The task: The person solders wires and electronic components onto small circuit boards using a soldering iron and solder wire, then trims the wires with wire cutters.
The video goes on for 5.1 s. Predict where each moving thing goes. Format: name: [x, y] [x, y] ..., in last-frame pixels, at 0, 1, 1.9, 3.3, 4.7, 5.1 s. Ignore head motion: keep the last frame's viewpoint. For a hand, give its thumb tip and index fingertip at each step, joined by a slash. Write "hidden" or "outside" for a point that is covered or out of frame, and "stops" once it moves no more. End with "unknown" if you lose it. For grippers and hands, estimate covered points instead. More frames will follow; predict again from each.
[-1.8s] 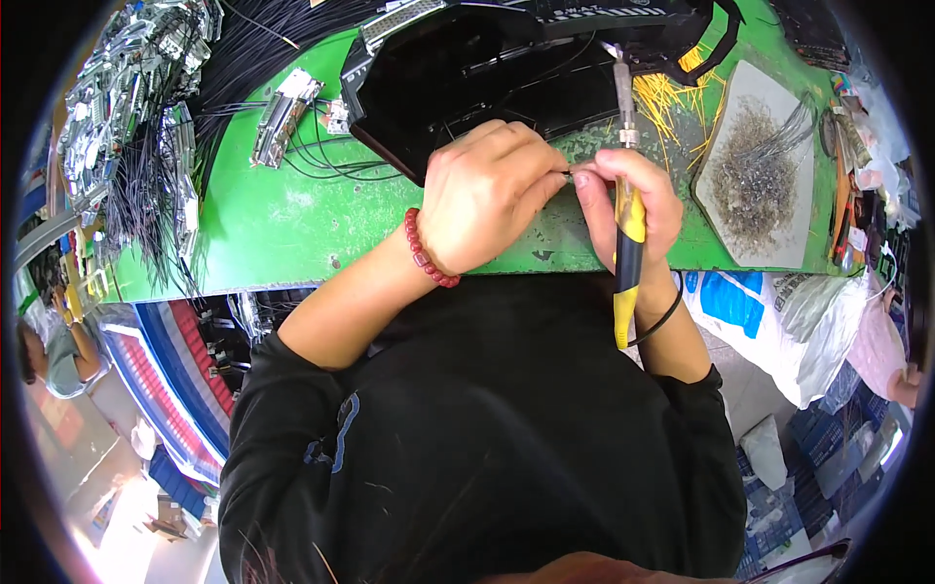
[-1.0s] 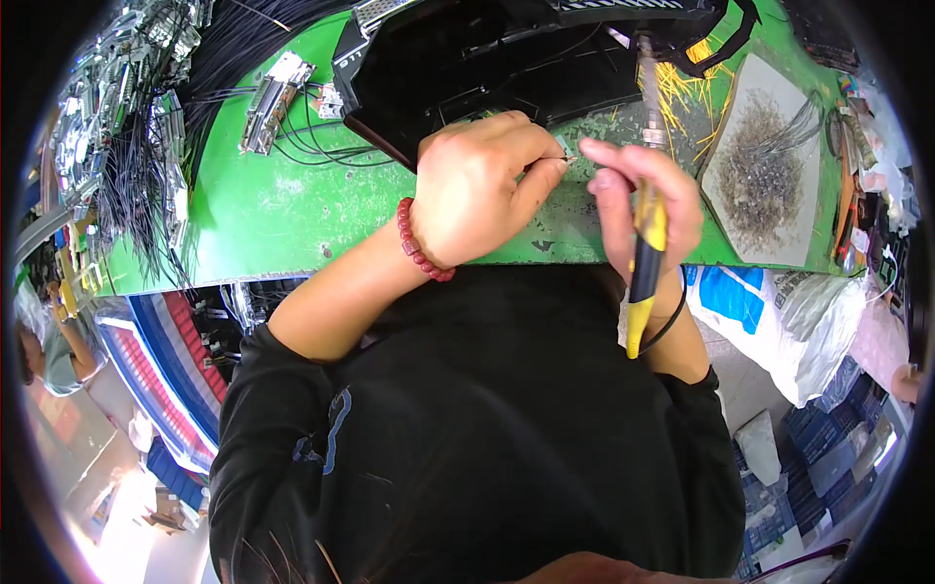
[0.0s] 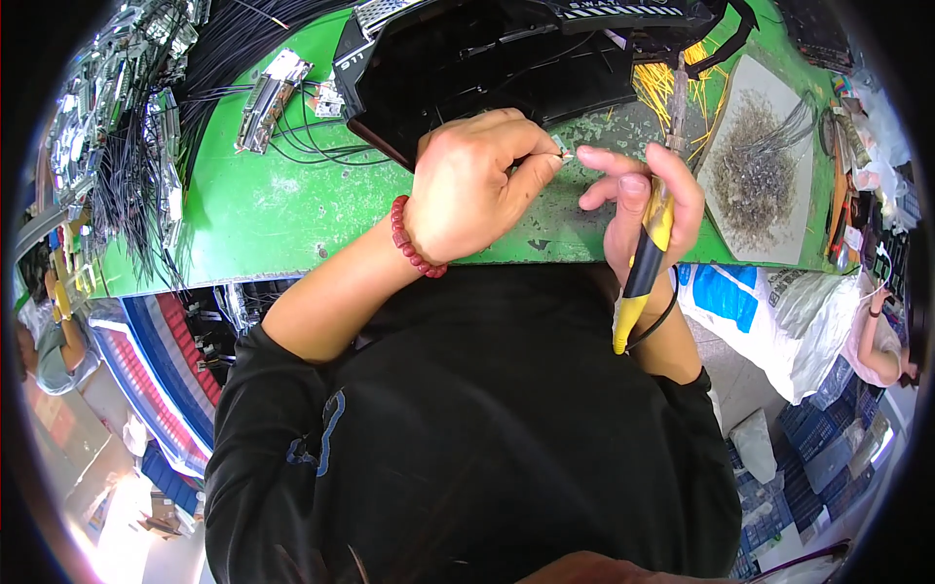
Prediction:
yellow and black soldering iron: [660, 212] [644, 218] [640, 184] [679, 214] [791, 259] [717, 245]
thin black wire: [561, 156] [560, 156] [560, 161] hidden [488, 110] hidden
right hand: [622, 177]/[636, 144] [601, 179]/[613, 162] [572, 158]/[599, 120] [641, 179]/[664, 143] [789, 231]/[793, 230] [708, 230]/[712, 215]

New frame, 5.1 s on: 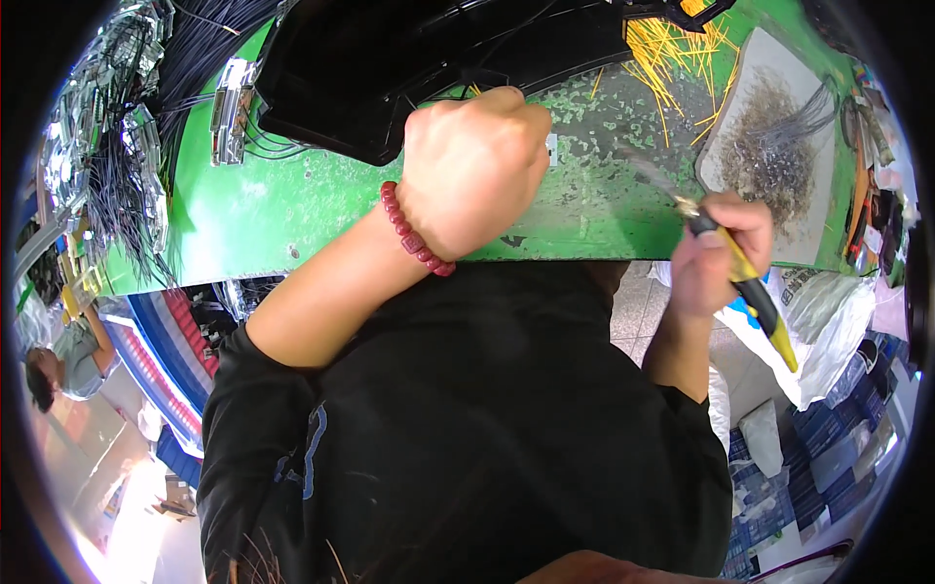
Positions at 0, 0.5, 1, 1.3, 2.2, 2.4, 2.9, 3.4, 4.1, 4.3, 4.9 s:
yellow and black soldering iron: [722, 245] [675, 222] [674, 219] [680, 219] [679, 221] [680, 222] [680, 222] [679, 220] [681, 219] [683, 220] [659, 245]
right hand: [712, 228]/[718, 210] [640, 201]/[655, 186] [633, 191]/[648, 177] [643, 192]/[658, 178] [645, 197]/[658, 181] [647, 200]/[661, 181] [649, 202]/[662, 180] [648, 202]/[660, 182] [655, 203]/[665, 182] [656, 204]/[668, 181] [618, 226]/[655, 196]

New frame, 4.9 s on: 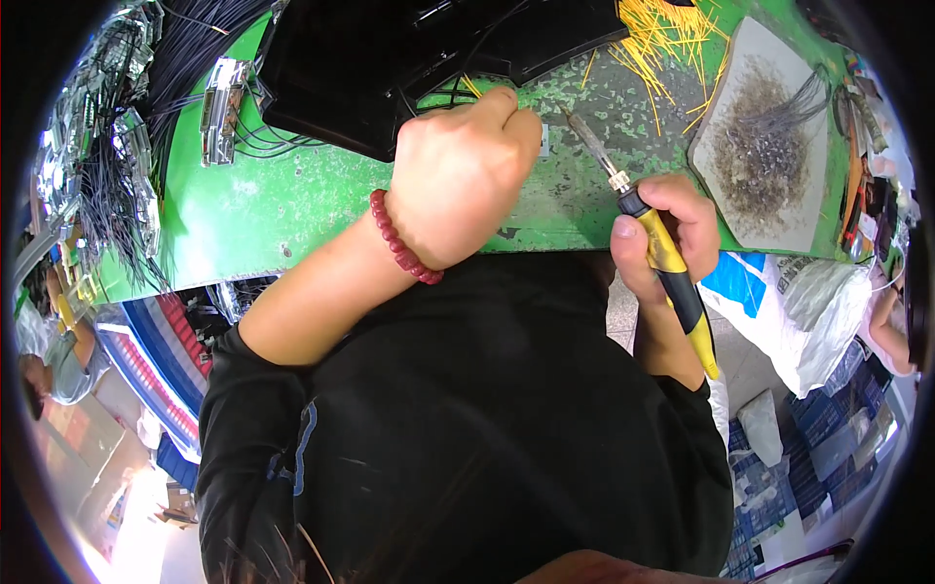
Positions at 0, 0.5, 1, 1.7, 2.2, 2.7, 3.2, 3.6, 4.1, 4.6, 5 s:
yellow and black soldering iron: [653, 234] [661, 232] [659, 233] [666, 223] [595, 180] [595, 189] [589, 196] [635, 202] [659, 238] [649, 237] [660, 240]
thin black wire: [446, 95] [444, 103] [444, 104] hidden hidden [439, 98] [440, 100] [445, 113] stops
left hand: [512, 141]/[514, 140] [509, 145]/[506, 148] [513, 142]/[515, 142] [521, 134]/[513, 138] [521, 136]/[509, 135] [518, 140]/[507, 140] [514, 144]/[506, 147] [519, 151]/[514, 148] [502, 156]/[503, 158] stops
right hand: [612, 215]/[648, 185] [620, 212]/[640, 192] [620, 209]/[639, 192] [626, 210]/[655, 178] [552, 167]/[553, 134] [556, 166]/[555, 129] [557, 177]/[545, 141] [583, 171]/[604, 128] [627, 214]/[639, 192] [611, 218]/[629, 195] [637, 235]/[656, 201]

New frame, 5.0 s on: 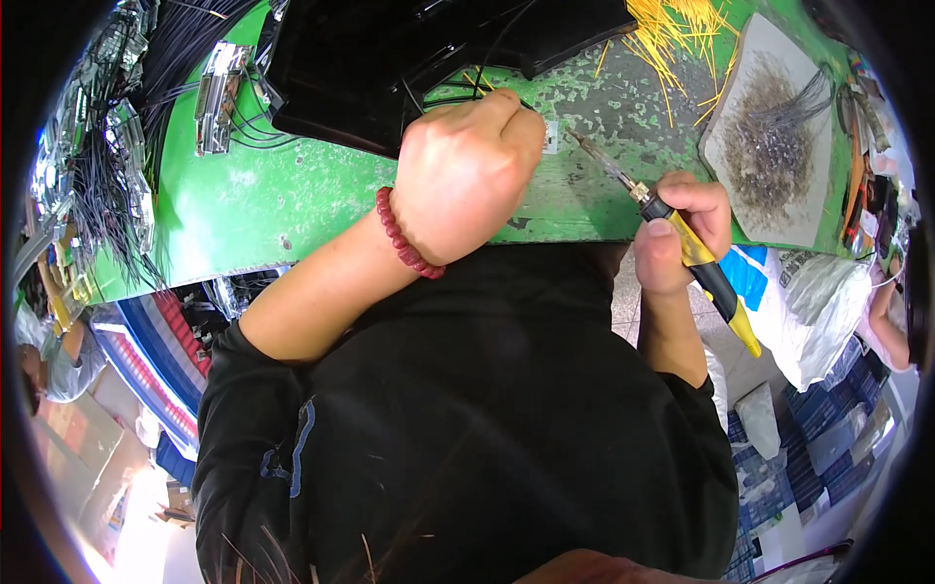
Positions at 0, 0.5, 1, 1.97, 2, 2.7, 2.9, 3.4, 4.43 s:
yellow and black soldering iron: [673, 231] [684, 209] [626, 183] [623, 177] [625, 179] [683, 205] [647, 175] [674, 182] [657, 190]
thin black wire: [453, 99] [463, 84] [542, 125] hidden hidden hidden hidden hidden hidden
thin black wire: hidden hidden hidden [577, 133] [580, 134] [579, 149] [581, 148] [572, 139] [574, 157]
left hand: [514, 144]/[513, 145] [516, 141]/[518, 141] [534, 128]/[535, 122] [520, 125]/[573, 122] [523, 126]/[572, 124] [548, 147]/[571, 118] [559, 145]/[567, 130] [557, 137]/[552, 132] [559, 156]/[558, 150]
right hand: [651, 226]/[668, 192] [634, 189]/[676, 147] [575, 139]/[599, 114] [583, 147]/[587, 122] [585, 146]/[591, 121] [622, 160]/[647, 141] [593, 139]/[613, 111] [593, 149]/[646, 110] [581, 159]/[626, 132]

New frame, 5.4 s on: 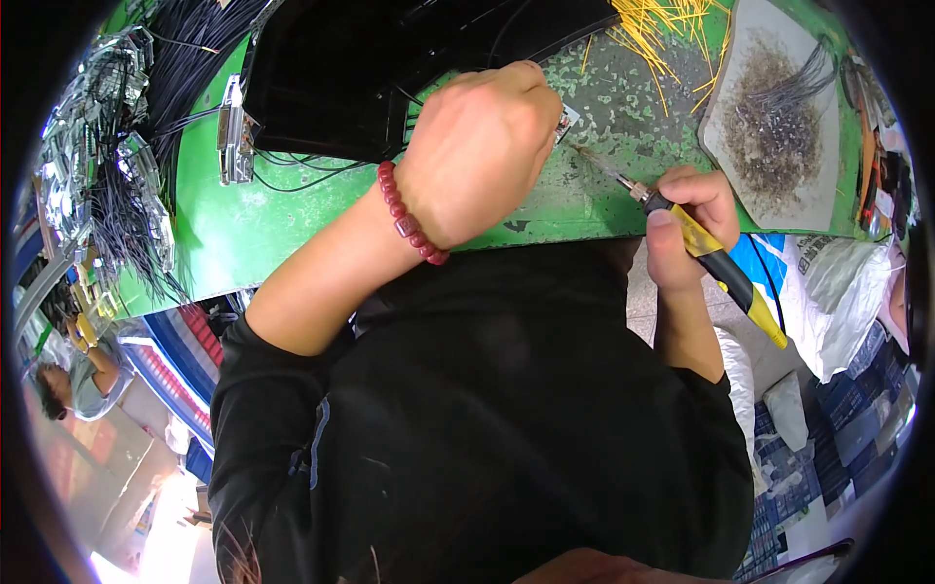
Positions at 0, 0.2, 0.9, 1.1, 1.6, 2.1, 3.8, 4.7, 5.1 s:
yellow and black soldering iron: [684, 229] [681, 230] [677, 233] [675, 233] [700, 219] [694, 226] [831, 151] [727, 174] [701, 164]
black plastic housing: [416, 41] [416, 41] [416, 41] [416, 41] [416, 41] [416, 41] outside [174, 270] [235, 427]
left hand: [540, 124]/[534, 123] [541, 125]/[535, 124] [545, 125]/[536, 123] [546, 126]/[537, 124] [544, 127]/[537, 123] [546, 129]/[545, 124] outside [79, 374]/[77, 353] [224, 448]/[229, 448]
right hand: [648, 214]/[670, 195] [641, 213]/[664, 192] [638, 217]/[663, 196] [633, 218]/[661, 195] [668, 194]/[698, 169] [642, 168]/[654, 146] unknown

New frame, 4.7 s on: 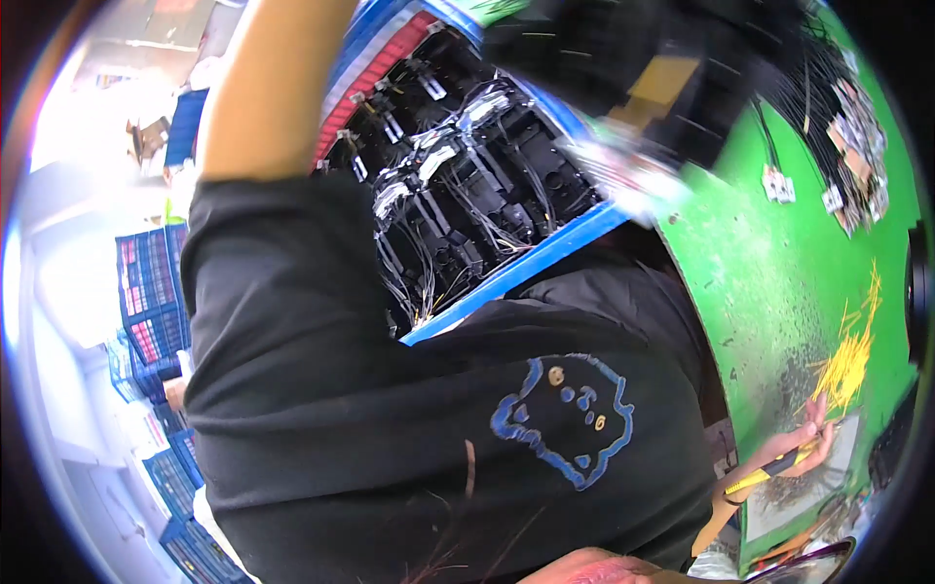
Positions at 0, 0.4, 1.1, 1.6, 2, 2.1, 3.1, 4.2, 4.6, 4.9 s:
yellow and black soldering iron: [782, 463] [776, 448] [792, 417] [790, 437] [776, 425] [775, 433] [807, 434] [806, 533] [827, 528] [794, 386]
black plastic housing: [643, 73] [314, 130] [308, 328] [338, 296] [341, 295] [343, 281] hidden hidden hidden hidden
small circuit board with black leads: [777, 184] [777, 184] [777, 184] [777, 184] [777, 184] [777, 184] [835, 256] [827, 477] [803, 511] [806, 359]
small circuit board with black leads: hidden hidden hidden hidden hidden hidden [791, 255] [874, 222] [871, 196] [871, 196]
left hand: outside [281, 124]/[280, 131] [302, 331]/[297, 334] [323, 292]/[321, 305] [298, 261]/[300, 268] [302, 255]/[303, 267] [813, 258]/[837, 247] [871, 149]/[882, 158] [798, 386]/[845, 357] [758, 239]/[773, 245]
right hand: [816, 430]/[831, 425] [810, 407]/[821, 400] [811, 398]/[824, 388] [811, 388]/[826, 379] [800, 390]/[815, 382] [797, 400]/[813, 393] [809, 400]/[828, 398] [825, 490]/[845, 510] [813, 515]/[836, 525] [789, 355]/[816, 350]

